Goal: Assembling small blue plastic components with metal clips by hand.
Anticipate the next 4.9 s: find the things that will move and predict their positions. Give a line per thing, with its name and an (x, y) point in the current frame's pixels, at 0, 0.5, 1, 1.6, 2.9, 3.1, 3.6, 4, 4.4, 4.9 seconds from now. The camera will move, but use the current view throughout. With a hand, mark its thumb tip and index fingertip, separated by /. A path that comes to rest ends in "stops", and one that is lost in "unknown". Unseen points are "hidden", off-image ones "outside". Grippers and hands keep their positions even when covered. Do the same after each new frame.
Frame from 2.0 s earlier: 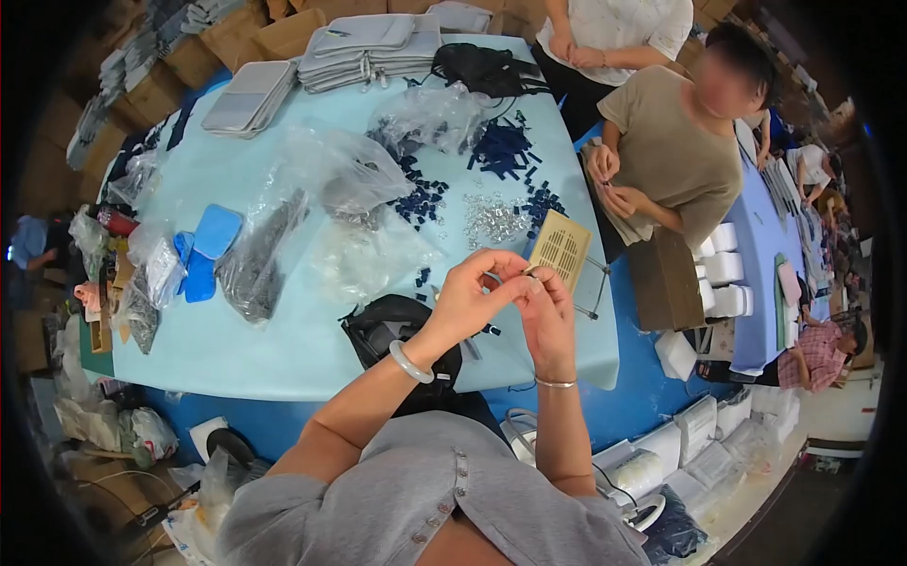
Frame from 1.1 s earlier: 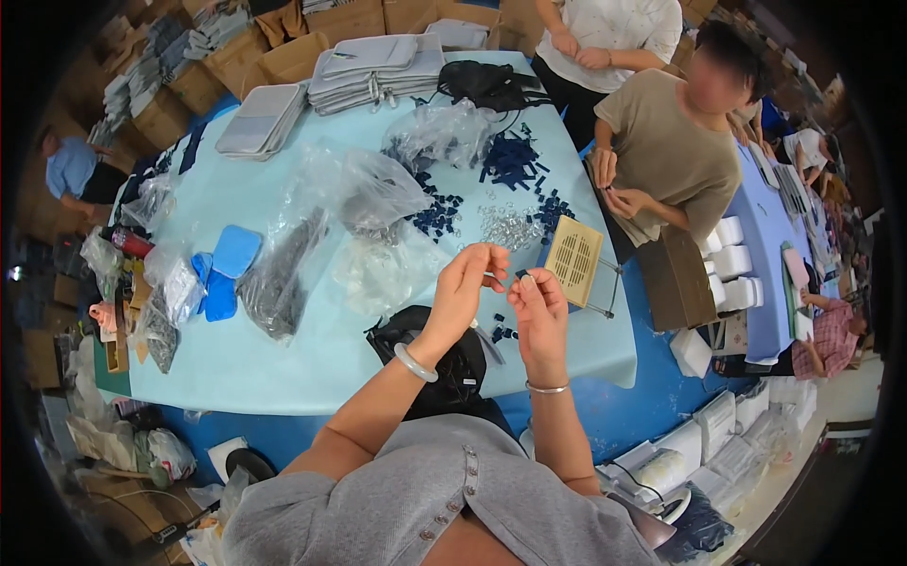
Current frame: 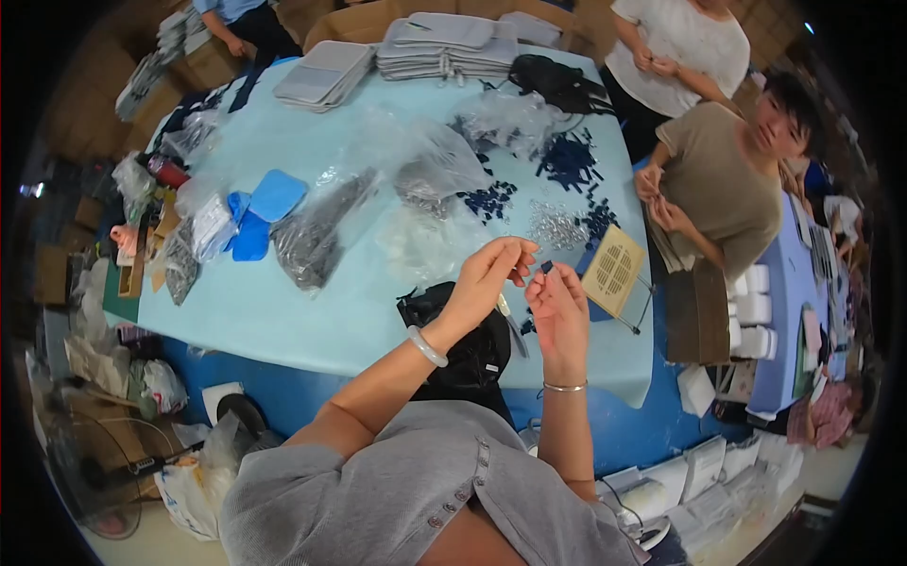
small navy strap tab with metal ring: (546, 267) (532, 282) (521, 294) (510, 321) (538, 342) (538, 337) (547, 331) (553, 321) stops
left hand: (515, 248)/(532, 252) (525, 276)/(524, 276) (517, 289)/(513, 287) (470, 311)/(478, 306) (501, 333)/(507, 322) (524, 344)/(531, 328) (538, 334)/(544, 325) (542, 323)/(544, 317) (543, 319)/(548, 313) (549, 318)/(552, 310)
right hand: (555, 275)/(550, 268) (539, 284)/(537, 281) (526, 297)/(526, 294) (515, 320)/(516, 321) (548, 337)/(546, 335) (551, 335)/(546, 335) (558, 334)/(557, 336) (556, 329)/(557, 325) stops

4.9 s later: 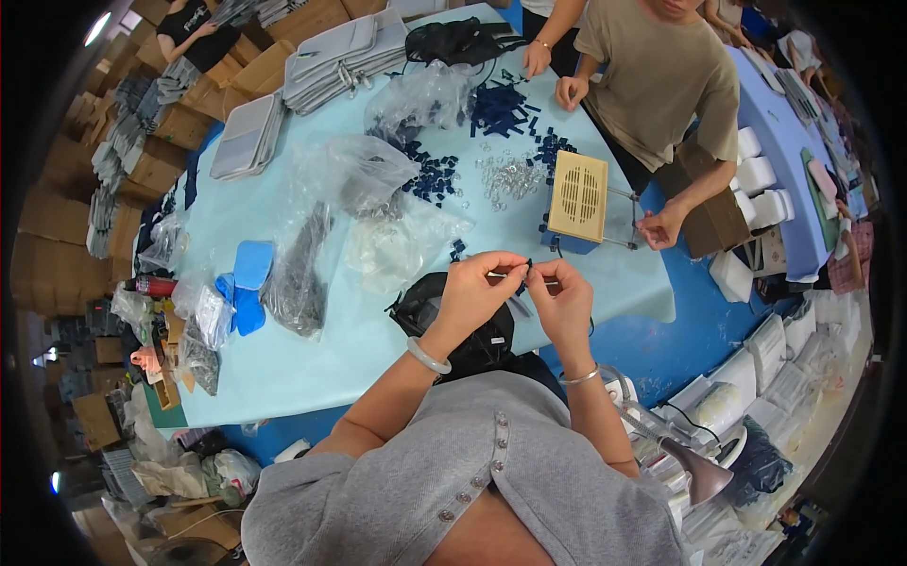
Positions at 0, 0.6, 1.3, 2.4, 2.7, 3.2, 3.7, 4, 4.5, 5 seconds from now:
small navy strap tab with metal ring: (529, 266) (529, 261) (524, 255) (511, 239) (506, 236) (462, 226) (384, 235) (375, 239) (381, 237) (394, 241)
left hand: (520, 270)/(520, 261) (520, 272)/(520, 264) (516, 257)/(510, 254) (504, 241)/(505, 237) (501, 241)/(501, 231) (452, 229)/(453, 224) (377, 237)/(385, 233) (368, 241)/(375, 241) (378, 246)/(374, 243) (390, 240)/(387, 241)
right hand: (532, 272)/(534, 272) (533, 274)/(535, 260) (527, 255)/(525, 254) (515, 243)/(515, 242) (510, 241)/(509, 240) (465, 226)/(467, 224) (386, 232)/(389, 233) (378, 238)/(380, 238) (388, 240)/(392, 238) (399, 240)/(401, 243)

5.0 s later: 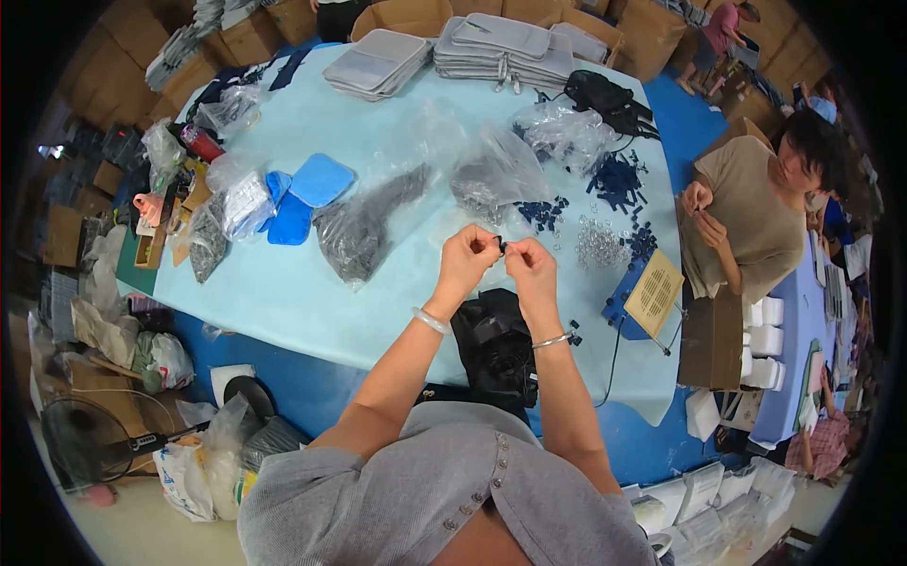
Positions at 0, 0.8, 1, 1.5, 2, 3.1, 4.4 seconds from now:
small navy strap tab with metal ring: (502, 246) (515, 243) (515, 242) (536, 258) (555, 278) (548, 277) (546, 298)
left hand: (498, 243)/(493, 242) (509, 237)/(509, 233) (503, 232)/(508, 229) (527, 245)/(528, 236) (548, 273)/(545, 270) (542, 274)/(549, 268) (539, 296)/(545, 295)
right hand: (509, 248)/(508, 251) (522, 248)/(522, 243) (524, 256)/(525, 245) (565, 269)/(563, 259) (569, 280)/(569, 273) (571, 285)/(565, 281) (563, 299)/(557, 290)

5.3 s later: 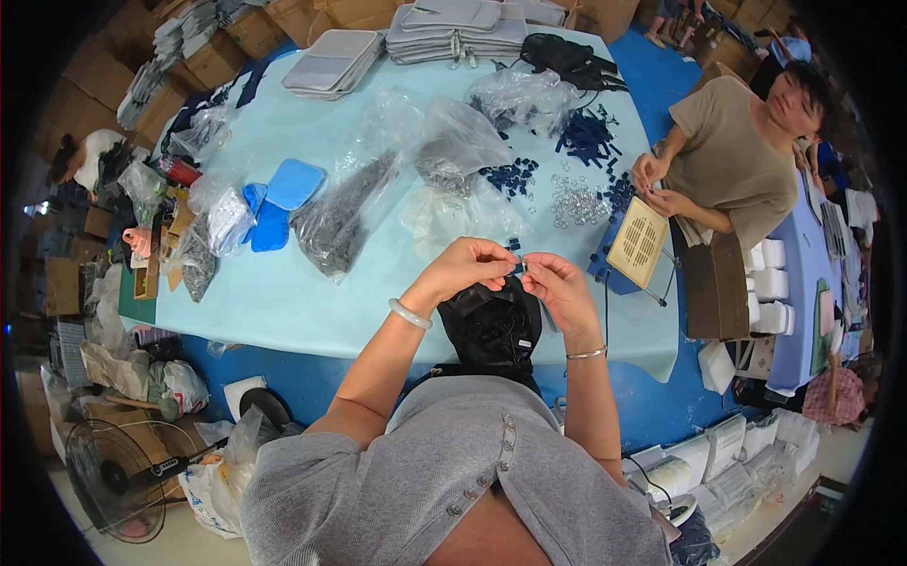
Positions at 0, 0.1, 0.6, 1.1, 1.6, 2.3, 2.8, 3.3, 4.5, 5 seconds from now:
small navy strap tab with metal ring: (519, 267) (519, 268) (523, 268) (521, 270) (522, 266) (527, 272) (523, 268) (522, 256) (522, 249) (523, 245)
left hand: (510, 265)/(515, 263) (511, 265)/(516, 263) (515, 265)/(518, 265) (515, 267)/(517, 268) (514, 266)/(518, 259) (516, 271)/(525, 263) (517, 267)/(526, 258) (514, 259)/(514, 255) (512, 256)/(509, 244) (514, 250)/(516, 237)

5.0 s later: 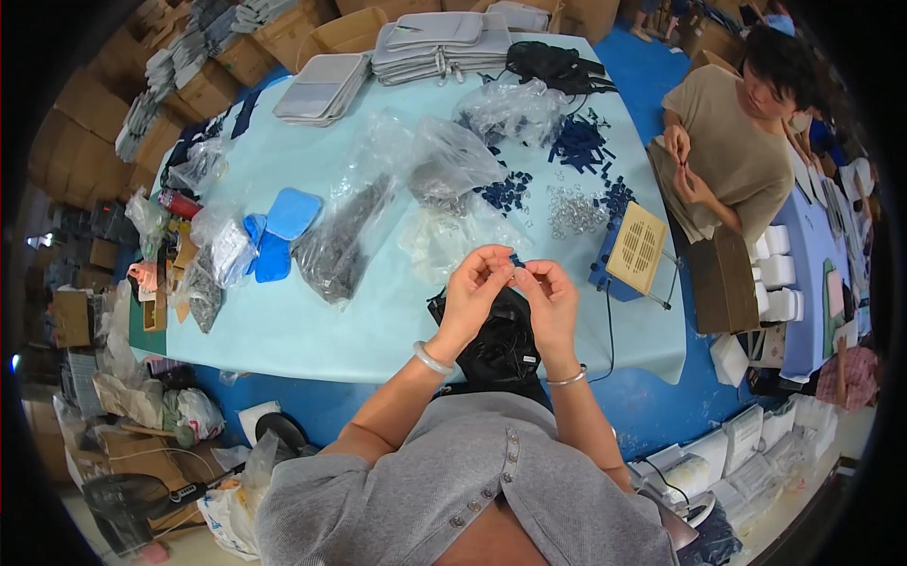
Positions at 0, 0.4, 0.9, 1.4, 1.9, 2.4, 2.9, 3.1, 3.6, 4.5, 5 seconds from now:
small navy strap tab with metal ring: (517, 263) (524, 272) (542, 296) (586, 280) (609, 293) (630, 299) (623, 310) (634, 307) (663, 317) (667, 304) (667, 304)
left hand: (509, 269)/(510, 256) (512, 274)/(514, 267) (534, 286)/(532, 284) (578, 277)/(578, 273) (603, 291)/(603, 291) (623, 298)/(622, 297) (617, 306)/(616, 306) (626, 304)/(625, 304) (610, 324)/(612, 321) (585, 335)/(587, 335) (585, 336)/(588, 336)
right hand: (522, 271)/(522, 268) (529, 277)/(533, 275) (550, 291)/(553, 291) (586, 286)/(592, 279) (612, 298)/(614, 295) (630, 305)/(633, 302) (625, 314)/(628, 313) (637, 309)/(639, 308) (666, 319)/(669, 317) (670, 304)/(672, 303) (670, 305)/(674, 302)

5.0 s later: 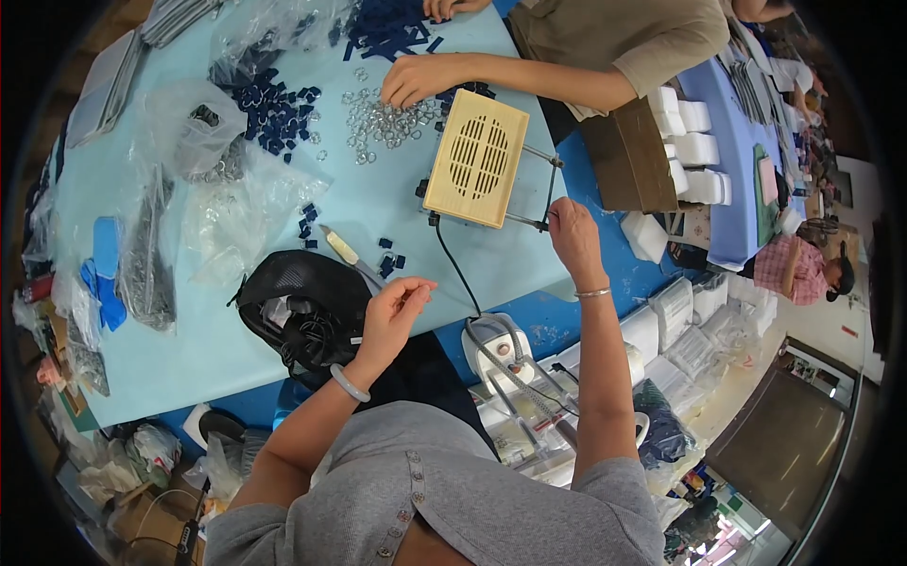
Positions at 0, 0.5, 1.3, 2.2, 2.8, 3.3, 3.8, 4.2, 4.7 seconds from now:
small navy strap tab with metal ring: (548, 212) (547, 213) (548, 204) (463, 243) (429, 255) (408, 260) (409, 262) (411, 277) (415, 274)
left hand: (425, 291)/(432, 287) (425, 290)/(432, 286) (425, 286)/(431, 280) (411, 230)/(433, 236) (389, 246)/(406, 216) (395, 261)/(407, 242) (391, 268)/(398, 259) (403, 282)/(404, 266) (402, 280)/(410, 265)
right hand: (553, 214)/(558, 210) (552, 213)/(556, 209) (553, 209)/(556, 206) (478, 251)/(469, 241) (447, 266)/(439, 252) (416, 272)/(411, 261) (420, 278)/(422, 269) (422, 273)/(424, 267) (428, 267)/(433, 263)

